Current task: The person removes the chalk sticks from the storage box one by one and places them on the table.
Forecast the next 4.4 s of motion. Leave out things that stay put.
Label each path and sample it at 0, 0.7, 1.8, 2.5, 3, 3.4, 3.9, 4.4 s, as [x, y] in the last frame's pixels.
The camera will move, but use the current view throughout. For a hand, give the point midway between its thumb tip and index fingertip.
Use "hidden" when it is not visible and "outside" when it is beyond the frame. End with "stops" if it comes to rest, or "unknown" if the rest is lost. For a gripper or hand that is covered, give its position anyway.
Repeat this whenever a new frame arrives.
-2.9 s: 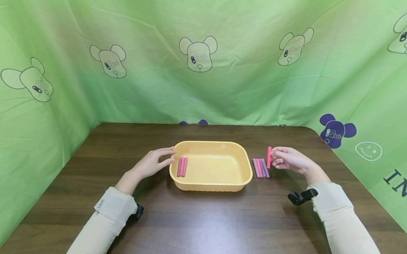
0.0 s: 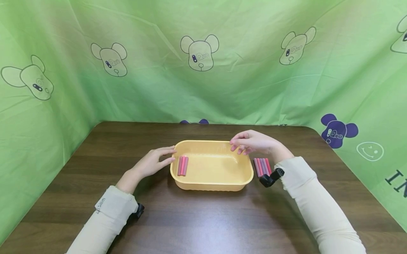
mauve-pink chalk stick: [186, 166] [186, 166] [186, 166] [186, 166] [186, 167] [187, 167] [189, 164] [191, 157]
right hand: [242, 144] [220, 145] [201, 160] [199, 164] [197, 164] [198, 164] [198, 161] [202, 153]

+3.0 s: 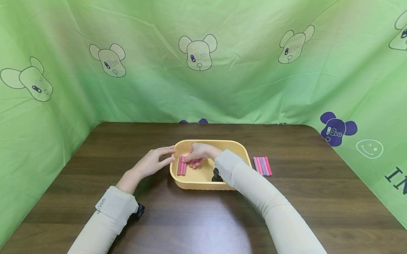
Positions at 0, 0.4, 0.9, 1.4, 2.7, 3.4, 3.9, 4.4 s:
mauve-pink chalk stick: [185, 167] [187, 166] [188, 164] [190, 156] [201, 151] [209, 149] [215, 149] [221, 149]
right hand: [197, 164] [197, 164] [198, 161] [201, 153] [214, 147] [221, 145] [228, 144] [234, 144]

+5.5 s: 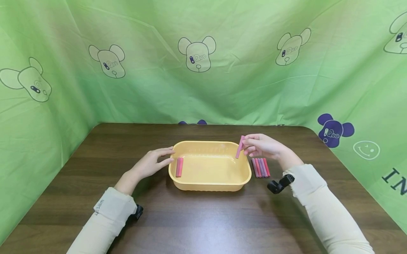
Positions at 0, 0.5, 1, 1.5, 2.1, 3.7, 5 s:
mauve-pink chalk stick: [240, 147] [250, 149] [259, 152] [268, 157] [275, 163] [269, 166] [269, 166]
right hand: [252, 144] [263, 146] [272, 149] [281, 153] [287, 159] [279, 159] [229, 143]

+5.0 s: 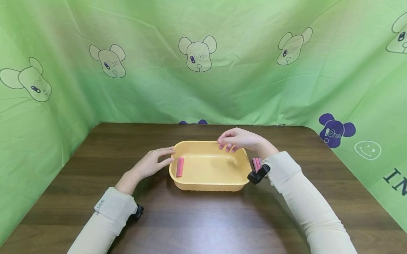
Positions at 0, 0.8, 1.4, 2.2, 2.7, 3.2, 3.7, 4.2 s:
right hand: [230, 143] [205, 151] [197, 159] [194, 165] stops

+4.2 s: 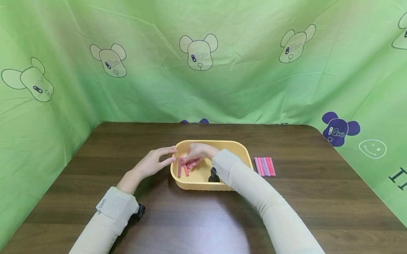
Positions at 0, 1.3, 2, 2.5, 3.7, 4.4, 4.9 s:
bright pink chalk stick: [186, 167] [194, 156] [202, 154] [210, 154] [229, 154] [242, 153] [253, 154]
right hand: [195, 165] [204, 154] [213, 152] [220, 152] [239, 151] [254, 151] [265, 151]

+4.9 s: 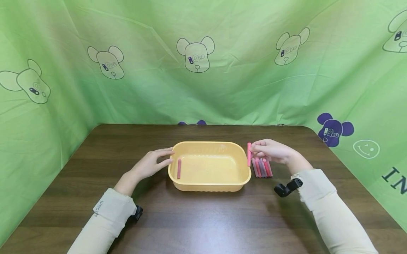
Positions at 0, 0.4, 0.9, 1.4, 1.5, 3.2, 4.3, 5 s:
bright pink chalk stick: [249, 155] [257, 156] [269, 159] [276, 163] [276, 164] [272, 167] hidden hidden
right hand: [261, 152] [269, 153] [281, 157] [288, 159] [289, 160] [283, 162] [236, 144] [214, 146]

